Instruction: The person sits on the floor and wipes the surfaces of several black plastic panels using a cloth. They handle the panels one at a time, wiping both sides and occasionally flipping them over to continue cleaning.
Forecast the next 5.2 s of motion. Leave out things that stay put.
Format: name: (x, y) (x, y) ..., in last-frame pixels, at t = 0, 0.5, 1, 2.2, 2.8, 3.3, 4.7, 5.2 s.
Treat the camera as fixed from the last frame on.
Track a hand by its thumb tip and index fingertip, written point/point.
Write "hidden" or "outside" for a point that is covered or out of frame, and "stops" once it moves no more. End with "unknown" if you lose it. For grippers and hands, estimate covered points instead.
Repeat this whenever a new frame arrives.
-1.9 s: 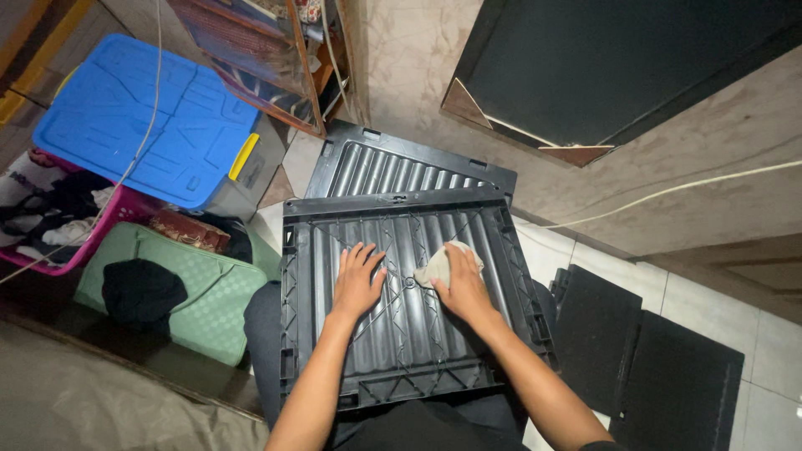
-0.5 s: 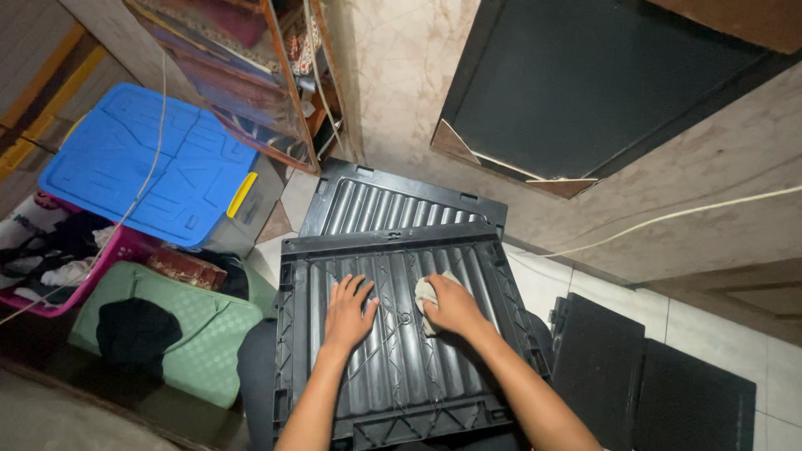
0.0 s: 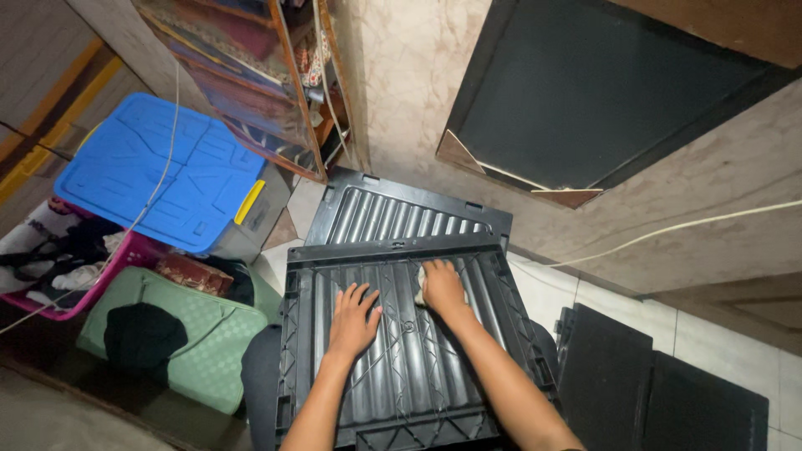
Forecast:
beige cloth: (434, 288) (435, 284) (442, 329) (336, 258) (464, 246) (450, 248) (370, 269) (342, 287)
left hand: (379, 307)/(376, 290) (378, 305)/(376, 288) (378, 307)/(373, 288) (370, 322)/(369, 306) (371, 317)/(367, 305) (370, 316)/(363, 298) (351, 308)/(344, 292) (284, 322)/(274, 294)
right hand: (426, 276)/(426, 265) (427, 276)/(421, 263) (420, 336)/(416, 316) (331, 267)/(333, 253) (456, 247)/(466, 229) (444, 248)/(443, 235) (359, 274)/(356, 258) (323, 313)/(317, 299)

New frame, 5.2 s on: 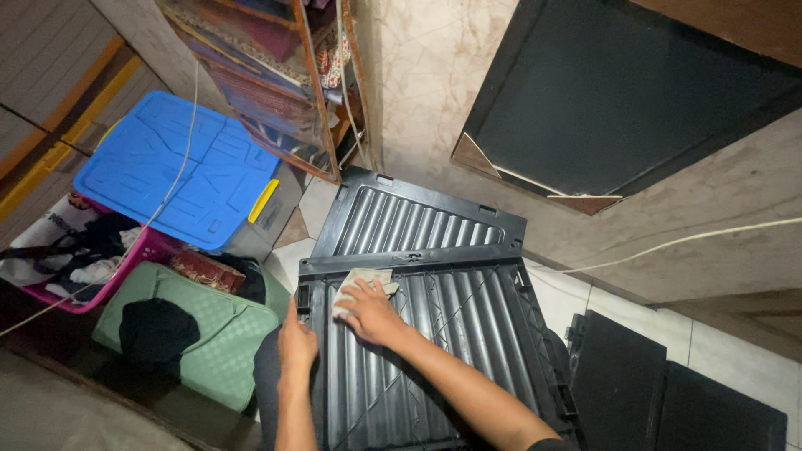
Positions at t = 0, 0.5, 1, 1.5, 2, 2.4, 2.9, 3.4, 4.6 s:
beige cloth: (363, 289) (354, 328) (355, 332) (353, 376) (349, 349) (349, 310) (348, 383) (343, 365) (354, 344)
left hand: (303, 325)/(293, 298) (305, 312)/(301, 299) (303, 310)/(300, 296) (306, 306)/(302, 293) (305, 308)/(301, 294) (319, 302)/(304, 294) (320, 302)/(305, 294) (321, 306)/(299, 293) (303, 303)/(300, 296)
right hand: (345, 315)/(339, 302) (338, 376)/(330, 350) (343, 361)/(331, 337) (344, 408)/(329, 383) (334, 380)/(323, 356) (328, 334)/(321, 309) (350, 419)/(332, 409) (342, 401)/(327, 389) (334, 375)/(325, 345)

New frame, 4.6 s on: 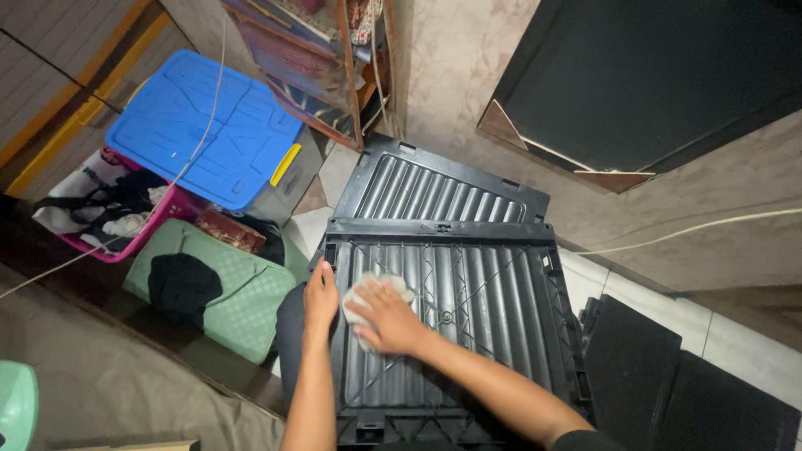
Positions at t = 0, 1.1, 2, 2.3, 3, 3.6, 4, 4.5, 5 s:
black ribbed plastic panel: (447, 323) (446, 318) (447, 307) (448, 312) (435, 307) (437, 306) (436, 308) (438, 309) (450, 315)
beige cloth: (375, 304) (367, 289) (444, 350) (391, 356) (477, 339) (417, 260) (423, 279) (421, 280) (476, 367)
left hand: (325, 263)/(322, 256) (315, 260)/(325, 255) (359, 255)/(336, 232) (381, 267)/(373, 247) (379, 271)/(362, 248) (368, 267)/(362, 248) (368, 270)/(363, 251) (374, 272)/(366, 251) (411, 284)/(400, 260)
right hand: (355, 332)/(347, 303) (356, 328)/(343, 307) (427, 377)/(425, 345) (370, 392)/(358, 368) (467, 354)/(459, 340) (386, 289)/(386, 261) (392, 300)/(396, 273) (396, 298)/(398, 275) (463, 419)/(456, 384)

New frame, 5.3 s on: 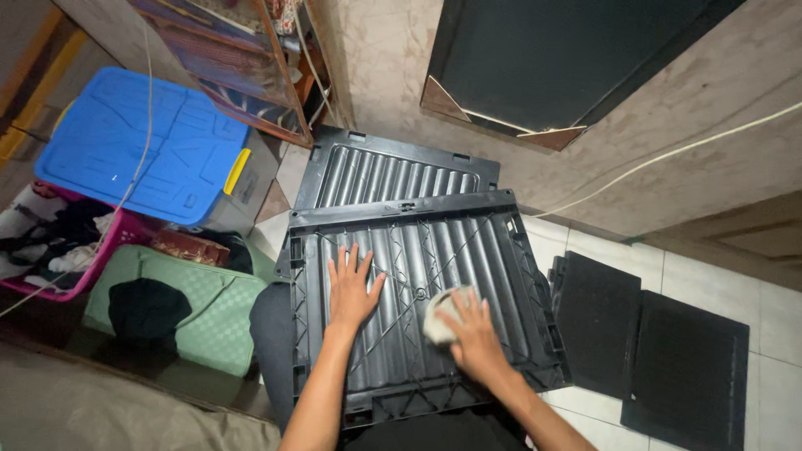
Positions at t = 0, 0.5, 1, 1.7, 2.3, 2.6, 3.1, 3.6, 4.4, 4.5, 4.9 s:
black ribbed plastic panel: (421, 301) (417, 300) (410, 300) (405, 291) (410, 291) (414, 297) stops
beige cloth: (447, 313) (460, 311) (472, 243) (463, 244) (474, 325) (432, 326) (437, 348) (449, 269) (416, 246) (414, 239) (420, 261)
left hand: (382, 276)/(369, 252) (410, 285)/(395, 255) (411, 299)/(415, 282) (400, 302)/(413, 278) (401, 288)/(403, 268) (390, 280)/(386, 258) stops
right hand: (456, 344)/(438, 313) (440, 324)/(445, 294) (464, 275)/(457, 250) (440, 269)/(443, 236) (461, 352)/(461, 318) (413, 373)/(404, 330) (435, 371)/(424, 344) (432, 296)/(437, 260) (398, 282)/(404, 250) (394, 271)/(401, 240) (405, 297)/(414, 273)

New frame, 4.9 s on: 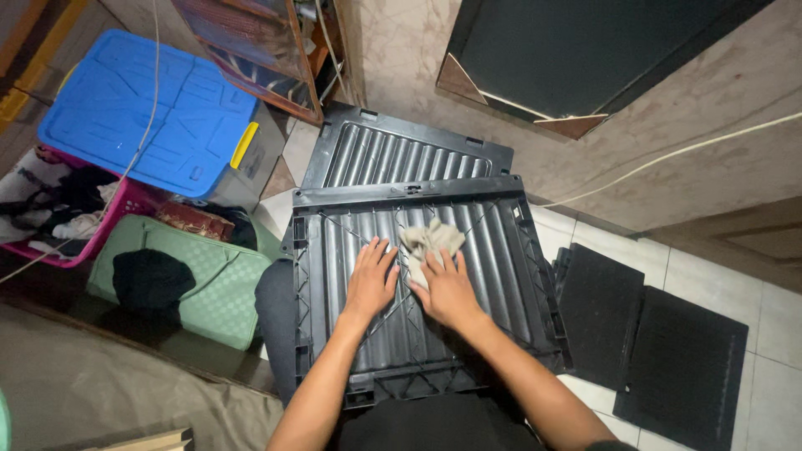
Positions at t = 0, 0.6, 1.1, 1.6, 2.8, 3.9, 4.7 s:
black ribbed plastic panel: (426, 286) (427, 287) (429, 289) (428, 286) (437, 302) (451, 281) (436, 271)
beige cloth: (431, 248) (428, 252) (428, 221) (434, 259) (448, 289) (392, 353) (441, 336)
left hand: (397, 268)/(395, 248) (399, 269)/(397, 250) (400, 269)/(400, 250) (401, 269)/(400, 250) (335, 311)/(314, 279) (323, 346)/(319, 334) (309, 329)/(306, 314)
right hand: (413, 284)/(424, 260) (410, 281)/(422, 261) (409, 248)/(417, 226) (421, 293)/(426, 267) (437, 314)/(435, 289) (432, 388)/(406, 372) (451, 376)/(434, 357)

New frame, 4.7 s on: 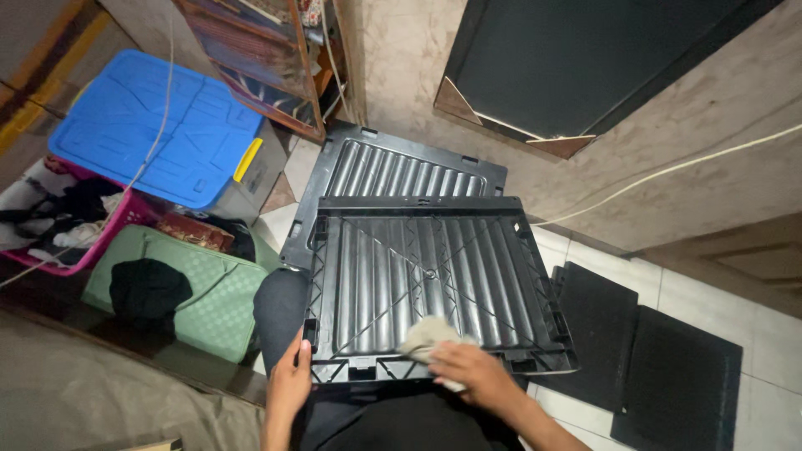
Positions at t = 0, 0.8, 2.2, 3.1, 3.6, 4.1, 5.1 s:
black ribbed plastic panel: (431, 282) (407, 275) (425, 292) (432, 285) (429, 280) (429, 285) (430, 291)
beige cloth: (437, 346) (463, 295) (445, 278) (441, 309) (450, 242) (460, 210) (482, 251)
left hand: (307, 342)/(303, 327) (302, 295)/(274, 276) (320, 240)/(309, 254) (372, 250)/(356, 234) (387, 262)/(378, 244) (385, 265)/(371, 246) (386, 270)/(380, 252)
right hand: (448, 386)/(431, 367) (460, 332)/(482, 312) (433, 296)/(440, 282) (424, 348)/(438, 305) (423, 260)/(440, 235) (443, 219)/(449, 200) (469, 266)/(466, 244)

